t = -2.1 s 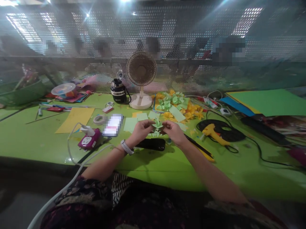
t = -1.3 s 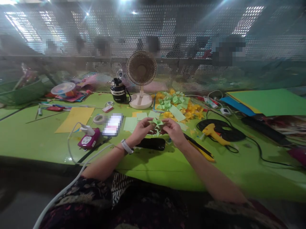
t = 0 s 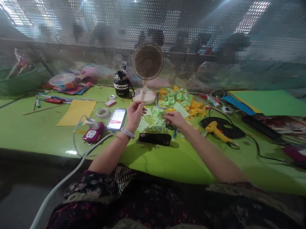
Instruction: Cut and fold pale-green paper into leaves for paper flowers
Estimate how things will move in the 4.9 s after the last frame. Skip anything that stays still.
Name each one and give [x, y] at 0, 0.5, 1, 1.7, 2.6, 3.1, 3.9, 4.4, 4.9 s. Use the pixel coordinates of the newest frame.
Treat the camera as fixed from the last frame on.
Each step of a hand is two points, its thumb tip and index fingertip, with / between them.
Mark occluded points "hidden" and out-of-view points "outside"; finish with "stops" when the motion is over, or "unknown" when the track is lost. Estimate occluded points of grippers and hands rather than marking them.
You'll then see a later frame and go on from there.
black-handled scissors: [170, 125] [170, 125] [170, 125] [170, 125] [170, 125] [170, 125] [175, 117] [181, 116] [168, 119]
small pale-green paper strip: hidden hidden hidden [182, 122] [159, 111] [162, 113] [164, 105] [160, 111] [152, 105]
left hand: [144, 103]/[144, 104] [141, 102]/[141, 103] [142, 103]/[142, 105] [145, 106]/[145, 107] [156, 113]/[154, 116] [161, 120]/[158, 121] [159, 115]/[157, 117] [156, 111]/[154, 112] [152, 106]/[151, 107]
right hand: [163, 116]/[164, 117] [158, 117]/[160, 118] [163, 116]/[162, 115] [186, 124]/[185, 122] [160, 112]/[163, 114] [166, 115]/[167, 114] [178, 124]/[180, 124] [177, 118]/[183, 121] [170, 124]/[171, 127]

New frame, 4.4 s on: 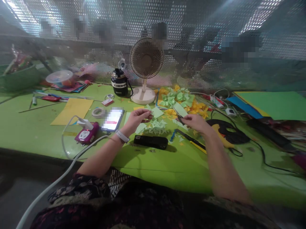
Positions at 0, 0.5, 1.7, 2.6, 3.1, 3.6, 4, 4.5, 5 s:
black-handled scissors: [180, 118] [165, 121] stops
small pale-green paper strip: [157, 113] [148, 106] stops
left hand: [152, 112]/[151, 113] [148, 107]/[148, 108] [147, 106]/[148, 108] [150, 109]/[150, 110] [149, 108]/[149, 109] stops
right hand: [175, 120]/[182, 124] [166, 127]/[168, 130] [164, 128]/[166, 128] [162, 134]/[165, 132] [161, 131]/[165, 129] [161, 131]/[165, 130] [160, 131]/[165, 130] stops

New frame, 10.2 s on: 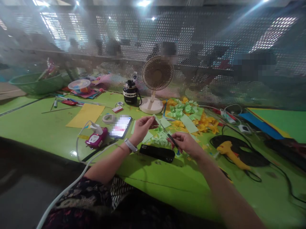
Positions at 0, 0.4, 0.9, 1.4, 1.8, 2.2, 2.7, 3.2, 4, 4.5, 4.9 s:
black-handled scissors: [169, 135] [169, 135] [169, 135] [170, 135] [170, 135] [170, 136] [170, 136] [168, 139] [170, 135] [178, 132] [179, 135]
small pale-green paper strip: [157, 120] [158, 121] [157, 121] [158, 121] [158, 121] [159, 122] [159, 122] [156, 127] [151, 129] stops
left hand: [156, 118]/[155, 120] [157, 119]/[156, 121] [157, 119]/[156, 121] [157, 119]/[156, 121] [157, 119]/[156, 122] [157, 120]/[157, 123] [158, 120]/[157, 123] [148, 115]/[159, 117] [153, 122]/[156, 120] [152, 122]/[154, 118] [155, 123]/[157, 118]
right hand: [166, 140]/[170, 142] [166, 139]/[170, 142] [166, 140]/[170, 142] [166, 140]/[171, 142] [166, 139]/[172, 143] [165, 139]/[171, 142] [165, 140]/[171, 143] [164, 142]/[169, 145] [169, 137]/[171, 141] [178, 136]/[181, 137] [179, 138]/[182, 139]

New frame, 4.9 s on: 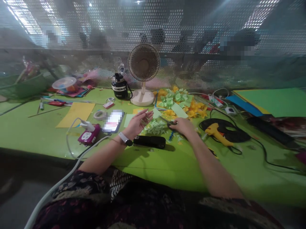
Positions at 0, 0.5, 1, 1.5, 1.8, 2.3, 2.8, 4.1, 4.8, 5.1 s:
small pale-green paper strip: [144, 120] [158, 117] [165, 113] [161, 123] [159, 125] [149, 121] hidden [154, 119] [160, 119] [161, 120]
small blue pen-like tool: [171, 136] [171, 136] [171, 136] [171, 136] [171, 136] [171, 136] [171, 136] [175, 125] [169, 111] [167, 112]
left hand: [146, 114]/[148, 109] [157, 112]/[160, 106] [160, 114]/[162, 113] [160, 128]/[162, 125] [158, 126]/[158, 127] [150, 118]/[149, 119] [159, 128]/[156, 120] [154, 116]/[154, 119] [159, 119]/[159, 121] [160, 122]/[161, 122]
right hand: [171, 126]/[174, 126] [158, 120]/[161, 119] [173, 111]/[175, 113] [161, 125]/[162, 126] [160, 126]/[161, 127] [167, 124]/[169, 124] [164, 127]/[166, 128] [175, 130]/[175, 126] [168, 111]/[168, 116] [165, 114]/[167, 118]

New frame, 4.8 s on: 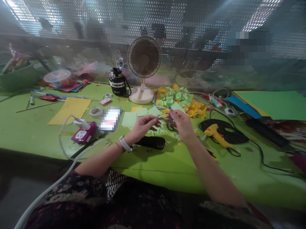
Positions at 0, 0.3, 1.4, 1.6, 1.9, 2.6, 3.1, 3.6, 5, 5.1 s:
small pale-green paper strip: [160, 118] [161, 120] [156, 117] [154, 114] [154, 112] [155, 114] [155, 114] [155, 114] stops
small blue pen-like tool: [171, 111] [168, 112] [173, 110] [159, 116] [160, 116] [161, 117] stops
left hand: [160, 119]/[159, 121] [160, 122]/[161, 122] [155, 116]/[155, 118] [153, 113]/[154, 114] [152, 112]/[153, 113] [153, 115]/[153, 116] [154, 114]/[153, 116] [154, 115]/[154, 115] stops
right hand: [169, 110]/[168, 115] [166, 114]/[167, 117] [173, 114]/[172, 105] [163, 120]/[160, 118] [165, 119]/[160, 117] [166, 120]/[161, 118] [165, 120]/[161, 119] [166, 119]/[163, 118] [165, 121]/[162, 121] [165, 122]/[161, 121]

